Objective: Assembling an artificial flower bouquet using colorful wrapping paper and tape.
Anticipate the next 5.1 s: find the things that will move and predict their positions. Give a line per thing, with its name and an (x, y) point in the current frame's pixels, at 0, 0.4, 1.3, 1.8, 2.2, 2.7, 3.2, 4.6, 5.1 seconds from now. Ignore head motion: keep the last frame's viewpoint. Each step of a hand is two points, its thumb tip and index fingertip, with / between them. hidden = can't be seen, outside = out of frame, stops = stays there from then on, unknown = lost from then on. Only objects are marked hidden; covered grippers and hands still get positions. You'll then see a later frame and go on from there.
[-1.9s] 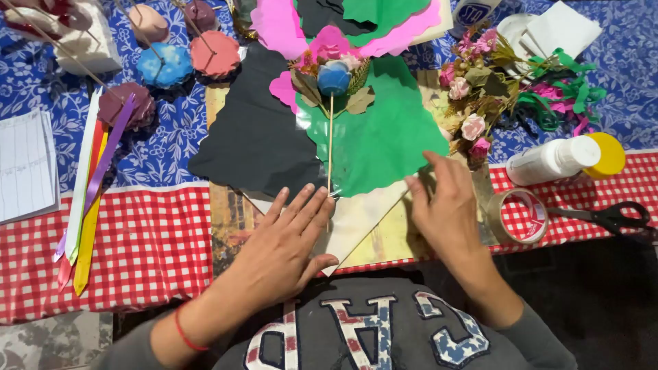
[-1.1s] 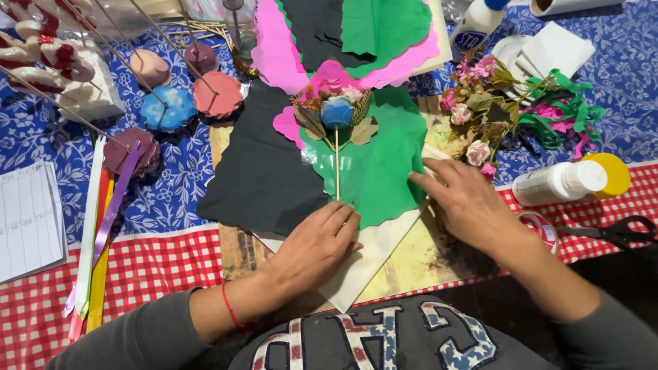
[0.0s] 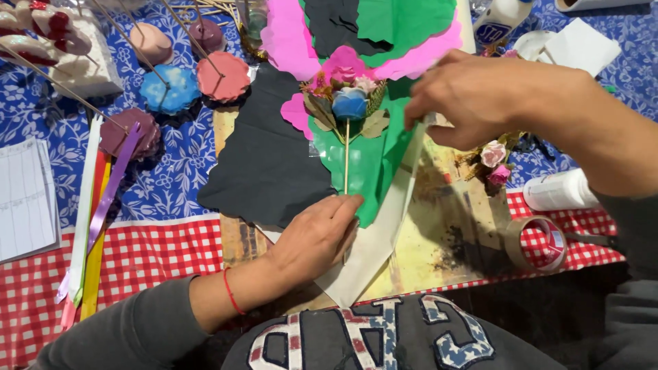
green wrapping paper: (372, 156) (367, 158) (359, 156) (358, 156) (359, 152) (355, 148) (349, 149) stops
cream wrapping paper: (372, 245) (380, 233) stops
left hand: (354, 227)/(359, 200) (350, 224)/(353, 200) (359, 227)/(354, 195) (349, 198)/(333, 163) (343, 175)/(326, 152) (336, 172)/(320, 147) (330, 172)/(314, 155) (350, 175)/(326, 176) (318, 151)/(312, 150)
right hand: (435, 133)/(409, 124) (405, 144)/(393, 137) (332, 132)/(316, 117) (321, 130)/(306, 126) (333, 126)/(312, 111) (324, 118)/(320, 108) (317, 120)/(304, 111) (316, 106)/(294, 108) (309, 110)/(301, 100)

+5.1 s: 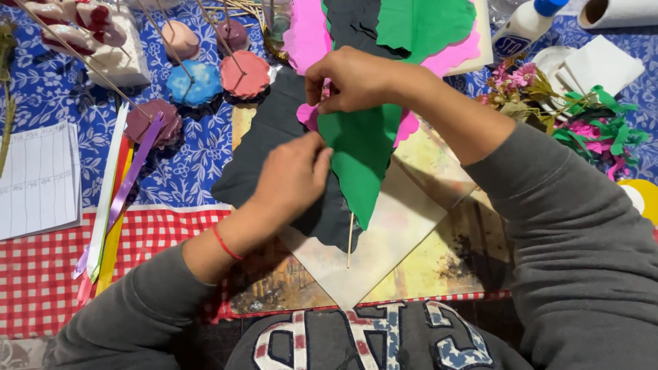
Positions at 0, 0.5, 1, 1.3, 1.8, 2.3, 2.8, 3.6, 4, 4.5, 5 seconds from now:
green wrapping paper: (360, 152) (355, 156) (357, 154) (370, 124) (371, 115) (364, 118) (362, 118) (353, 121) (351, 124) (352, 120) (351, 116)
left hand: (330, 151)/(324, 150) (284, 126)/(266, 111) (269, 162)/(246, 139) (347, 142)/(331, 115) (368, 90)/(359, 87) (348, 98)/(349, 97) (336, 104)/(349, 80) (309, 114)/(316, 90) (305, 116)/(307, 93) (322, 185)/(327, 179) (328, 194)/(336, 176)
right hand: (322, 111)/(315, 101) (328, 104)/(318, 101) (344, 111)/(340, 89) (425, 183)/(435, 169) (348, 214)/(359, 166) (345, 221)/(349, 194) (350, 212)/(366, 180) (366, 199)/(361, 185) (362, 200)/(358, 188) (357, 202)/(355, 185) (352, 207)/(350, 186)

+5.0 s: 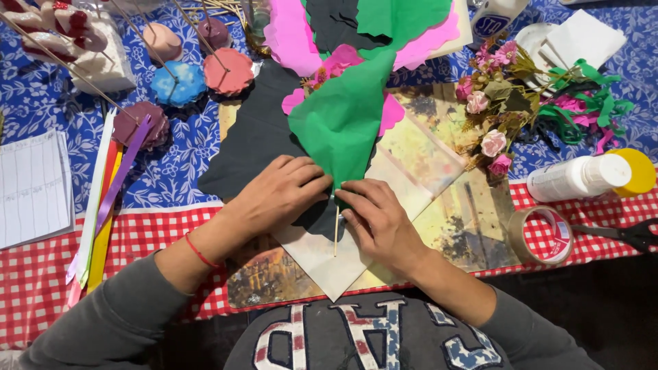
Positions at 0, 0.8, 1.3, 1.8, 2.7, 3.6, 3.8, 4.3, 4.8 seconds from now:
green wrapping paper: (340, 119) (340, 121) (337, 125) (337, 121) (360, 107) (354, 117) (352, 119) (356, 122) (357, 123)
blue flower on a stick: hidden hidden hidden hidden hidden (325, 101) (324, 101) (334, 105) (341, 106)
left hand: (321, 200)/(328, 182) (294, 113)/(289, 114) (285, 127)/(303, 123) (288, 116)/(301, 104) (316, 110)/(327, 102) (332, 195)/(336, 178) (349, 206)/(338, 181) (337, 198)/(331, 183) (335, 203)/(330, 200)
right hand: (346, 213)/(342, 192) (335, 222)/(336, 186) (352, 205)/(350, 187) (347, 209)/(342, 194) (332, 174)/(349, 160) (342, 171)/(341, 168) (342, 170)/(338, 165) (343, 165)/(340, 170) (349, 163)/(361, 160)

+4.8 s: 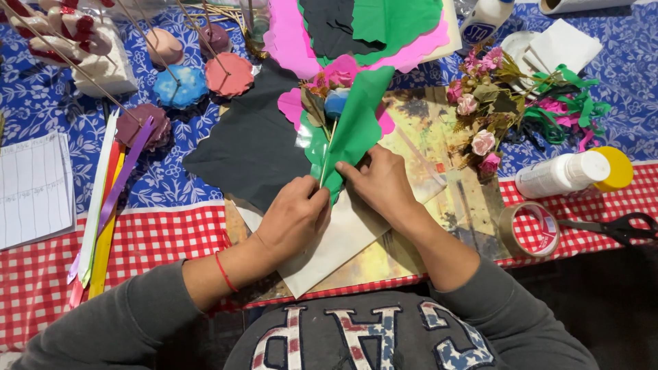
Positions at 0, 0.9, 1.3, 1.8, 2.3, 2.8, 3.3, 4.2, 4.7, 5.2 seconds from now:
green wrapping paper: (350, 125) (352, 133) (351, 131) (352, 137) (349, 129) (345, 128) (347, 127) (367, 123) stops
left hand: (328, 206)/(323, 203) (331, 203)/(325, 199) (329, 200)/(330, 190) (331, 205)/(329, 194) (323, 199)/(319, 193) (318, 199)/(317, 187) (315, 193)/(308, 183) (309, 203)/(311, 199) (319, 205)/(307, 207) (319, 207)/(304, 209)
right hand: (342, 166)/(354, 162) (588, 251)/(587, 259) (629, 274)/(629, 284) (514, 262)/(533, 240) (444, 245)/(446, 230) (341, 214)/(323, 186) (343, 201)/(317, 174) (325, 187)/(326, 185) (319, 189)/(312, 182) (321, 184)/(314, 183)

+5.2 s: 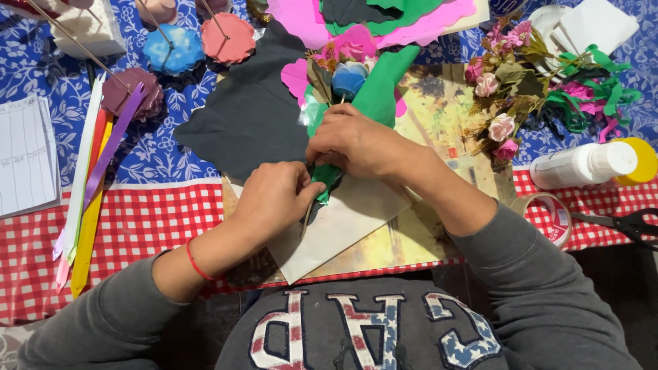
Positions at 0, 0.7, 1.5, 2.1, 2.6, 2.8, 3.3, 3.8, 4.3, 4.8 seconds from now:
green wrapping paper: (373, 101) (365, 115) (357, 118) (359, 114) (357, 120) stops
roll of clear tape: (544, 217) (544, 217) (544, 217) (542, 213) (558, 209) (564, 210) (561, 209) (576, 209) (575, 225) (579, 225)
left hand: (322, 187)/(305, 189) (310, 199)/(315, 189) (328, 200)/(316, 198) (355, 207)/(340, 202) (477, 233)/(477, 170) (473, 213)/(461, 194) (470, 203)/(462, 187) (480, 207)/(471, 176) (452, 222)/(451, 213) (415, 222)/(423, 216)
right hand: (325, 163)/(317, 162) (348, 196)/(322, 168) (440, 217)/(443, 187) (521, 240)/(535, 227) (528, 236)/(539, 227) (531, 237)/(543, 227) (521, 235)/(534, 226) (524, 234)/(538, 227) (514, 234)/(530, 232) (525, 230)/(553, 212)

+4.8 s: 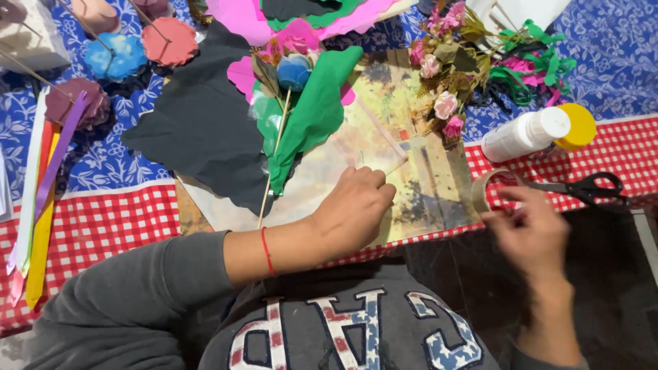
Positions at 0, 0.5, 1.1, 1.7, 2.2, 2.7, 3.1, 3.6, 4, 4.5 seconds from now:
roll of clear tape: (498, 193) (486, 204) stops
black-handled scissors: (578, 189) (576, 200) (549, 217) (447, 181) (447, 179) (446, 183) (559, 196) (573, 188) stops
left hand: (373, 212)/(380, 206) (405, 212)/(382, 206) (391, 209)/(382, 198) (386, 209)/(381, 196) (390, 211)/(387, 192) (385, 209)/(378, 196) (380, 206)/(372, 196) (376, 197)/(377, 188) (375, 199)/(375, 190) (331, 191)/(336, 178)
right hand: (483, 211)/(507, 191) (589, 219)/(589, 194) (541, 234)/(530, 186) (492, 194)/(473, 148) (485, 188)/(486, 164) (488, 191)/(451, 152) (564, 239)/(553, 184) (594, 205)/(600, 177) (410, 200)/(422, 171) (411, 193)/(411, 183)

